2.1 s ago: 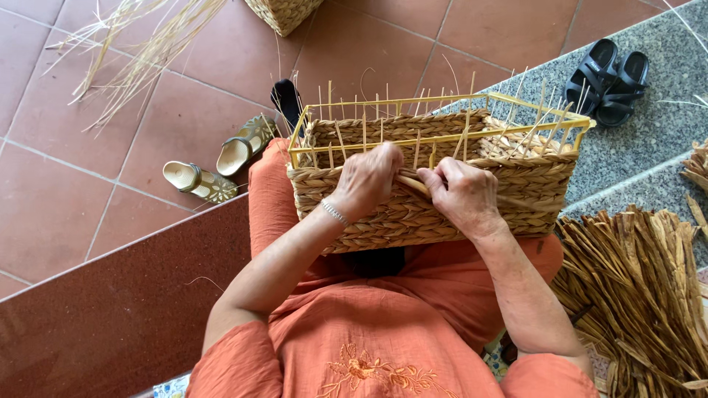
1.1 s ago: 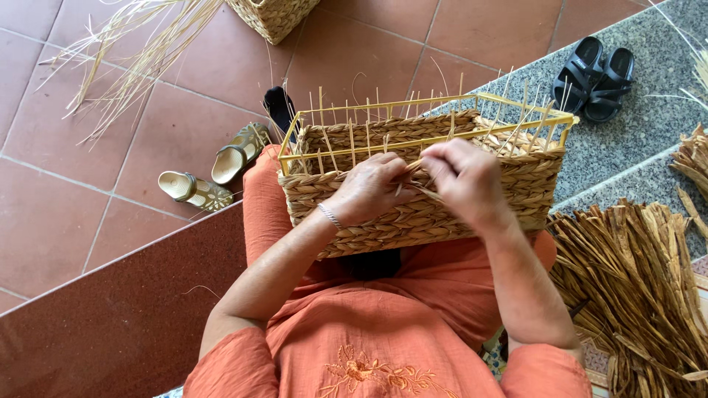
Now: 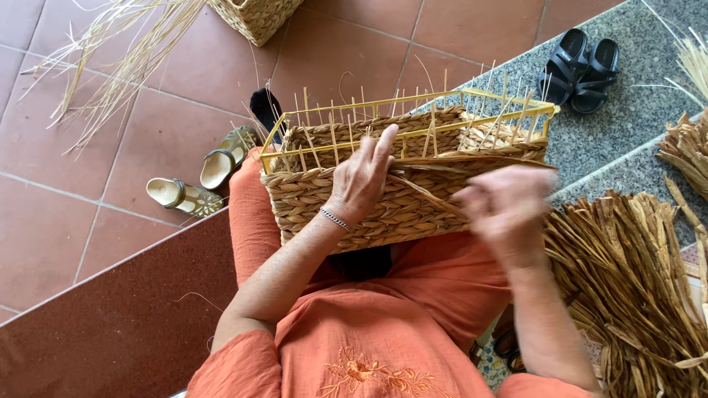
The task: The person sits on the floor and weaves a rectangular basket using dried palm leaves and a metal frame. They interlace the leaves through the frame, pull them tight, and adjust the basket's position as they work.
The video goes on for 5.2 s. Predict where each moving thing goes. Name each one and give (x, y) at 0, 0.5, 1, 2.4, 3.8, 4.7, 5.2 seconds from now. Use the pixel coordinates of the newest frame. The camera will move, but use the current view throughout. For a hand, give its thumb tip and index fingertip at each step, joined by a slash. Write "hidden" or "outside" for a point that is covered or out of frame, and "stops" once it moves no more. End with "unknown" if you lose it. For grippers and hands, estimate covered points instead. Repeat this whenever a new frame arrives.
woven basket with yellow metal frame: (407, 174) (412, 172) (408, 171) (407, 167) (368, 173) stops
dried leaf strand: (465, 163) (522, 164) (451, 67) (457, 152) (449, 166) (460, 170) (455, 170)
dried leaf strand: hidden hidden hidden hidden hidden (556, 241) (558, 200)
left hand: (389, 158)/(386, 132) (393, 174)/(403, 162) (392, 153)/(390, 147) (265, 142)/(268, 154) (352, 177)/(369, 163) (367, 185)/(374, 179) (362, 189)/(374, 180)
right hand: (459, 193)/(482, 178) (460, 165)/(473, 159) (415, 151)/(412, 150) (428, 136)/(429, 135) (530, 166)/(530, 157) (548, 230)/(549, 229) (550, 194)/(550, 196)

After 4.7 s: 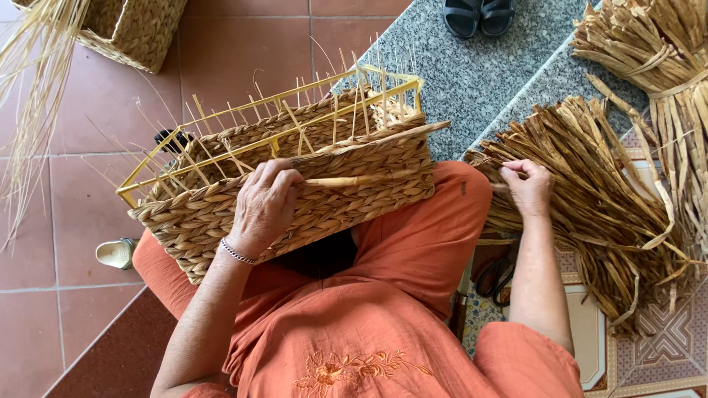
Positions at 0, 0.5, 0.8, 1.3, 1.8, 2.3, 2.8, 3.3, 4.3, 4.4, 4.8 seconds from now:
woven basket with yellow metal frame: (290, 177) (288, 174) (293, 170) (298, 171) (302, 169) (298, 170) (300, 169) (295, 172) (293, 172) (296, 172) (288, 174)
dried leaf strand: (518, 177) (498, 138) (408, 162) (384, 173) (391, 175) (359, 168) (351, 164) (352, 169) (387, 160) (394, 155) (385, 155)
left hand: (293, 186)/(297, 178) (293, 190)/(301, 178) (292, 195)/(298, 179) (296, 200)/(297, 182) (304, 167)/(307, 140) (300, 172)/(310, 144) (303, 169)/(310, 143) (319, 170)/(310, 161) (306, 146)/(307, 138) (312, 147)/(313, 141) (318, 178)/(323, 144)
right hand: (507, 168)/(508, 166) (488, 135)/(489, 137) (394, 156)/(399, 155) (309, 167)/(317, 164) (332, 201)/(334, 167) (341, 173)/(335, 164) (336, 159)/(338, 161) (321, 145)/(322, 138) (349, 172)/(358, 158) (351, 177)/(353, 161) (343, 169)/(345, 158)

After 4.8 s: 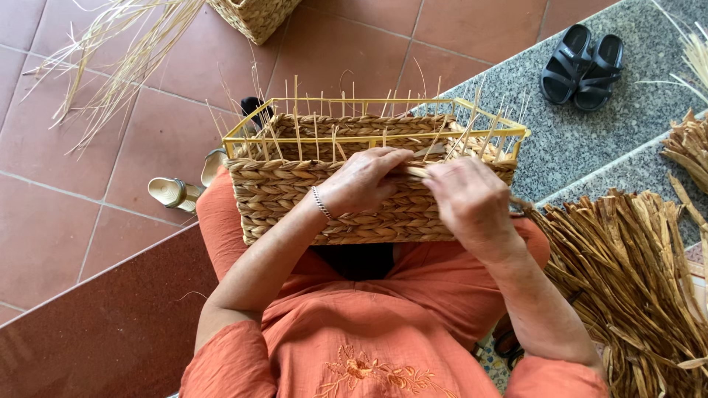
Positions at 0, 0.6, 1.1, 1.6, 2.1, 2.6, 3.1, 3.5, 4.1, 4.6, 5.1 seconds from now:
dried leaf strand: (470, 182) (458, 169) (449, 180) (460, 179) (437, 169) hidden hidden hidden hidden hidden hidden
long dried leaf strand: hidden hidden hidden (595, 221) (513, 194) (509, 184) (503, 176) (502, 180) (469, 199) (501, 189) (478, 188)
left hand: (394, 185)/(410, 155) (393, 179)/(397, 171) (393, 154)/(392, 143) (391, 170)/(397, 160) (388, 181)/(395, 175) (393, 180)/(396, 176) (402, 151)/(403, 139) (409, 167)/(424, 158) (427, 168)/(421, 164) (415, 170)/(414, 168) (413, 149)/(418, 135)
right hand: (426, 184)/(433, 174) (418, 160)/(437, 162) (495, 182)/(499, 187) (584, 211)/(586, 210) (478, 179)/(485, 172) (410, 167)/(419, 169) (429, 190)/(431, 179) (444, 175)/(448, 165) (447, 159)/(445, 161) (432, 169)/(454, 175) (469, 189)/(475, 192)

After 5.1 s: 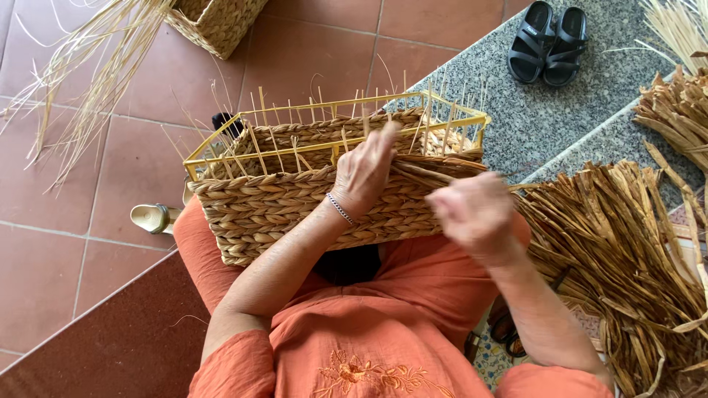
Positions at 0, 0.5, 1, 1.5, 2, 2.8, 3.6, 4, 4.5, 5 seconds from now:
long dried leaf strand: (454, 179) (472, 187) (489, 169) (469, 174) (451, 192) (479, 179) (465, 172) (472, 174) (453, 177) (458, 182)
left hand: (387, 146)/(389, 132) (393, 156)/(414, 147) (403, 179)/(416, 159) (405, 176)/(406, 160) (407, 150)/(400, 134) (403, 165)/(427, 150) (421, 166)/(422, 152) (413, 169)/(411, 166) (411, 149)/(408, 137) (411, 146)/(425, 122)
right hand: (443, 182)/(449, 184) (433, 184)/(437, 178) (429, 160)/(428, 154) (428, 164)/(435, 156) (430, 172)/(441, 170) (438, 183)/(443, 181) (445, 156)/(446, 146) (431, 163)/(450, 163) (474, 169)/(483, 169) (461, 192)/(463, 183)

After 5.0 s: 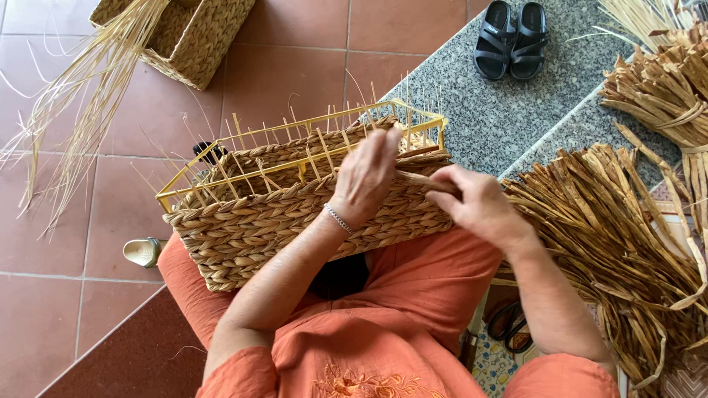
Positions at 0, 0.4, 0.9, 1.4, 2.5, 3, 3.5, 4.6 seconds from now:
long dried leaf strand: (431, 182) (487, 164) (423, 164) (423, 175) (431, 176) (436, 179) (442, 182) (432, 178)
left hand: (383, 152)/(392, 127) (392, 168)/(409, 155) (404, 173)/(400, 157) (401, 159)/(393, 157) (403, 157)/(402, 165) (414, 179)/(424, 160) (424, 174)/(412, 163) (400, 164)/(401, 158)
right hand: (435, 192)/(436, 183) (432, 164)/(438, 163) (425, 156)/(431, 151) (431, 171)/(444, 173) (427, 181)/(431, 183) (424, 169)/(427, 169) (422, 160)/(422, 151) (540, 161)/(542, 160)

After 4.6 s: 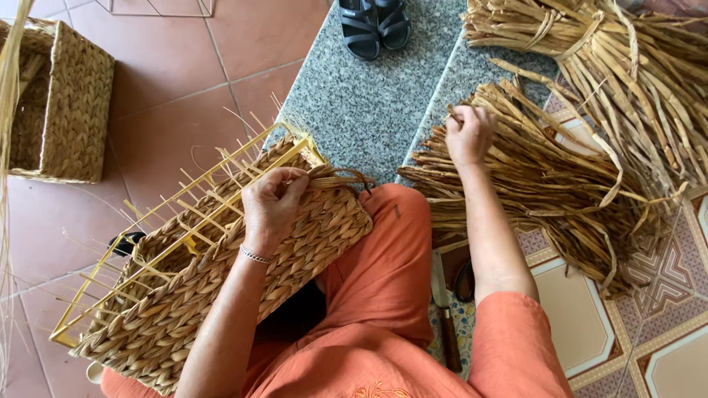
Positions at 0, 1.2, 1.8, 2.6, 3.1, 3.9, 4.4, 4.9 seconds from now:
thick dried leaf strand: (465, 119) (383, 156) (374, 150) (369, 157) (366, 154) (369, 150) (324, 76) (286, 117)
left hand: (304, 178)/(304, 173) (319, 197)/(318, 195) (312, 173)/(312, 153) (324, 178)/(334, 165) (323, 188)/(320, 156) (330, 186)/(329, 160) (319, 163)/(306, 153) (325, 178)/(320, 167)
right hand: (450, 118)/(451, 116) (319, 178)/(329, 173) (353, 207)/(362, 162) (380, 169)/(375, 157) (349, 185)/(350, 164) (375, 190)/(366, 175) (338, 130)/(337, 128) (328, 158)/(317, 153)

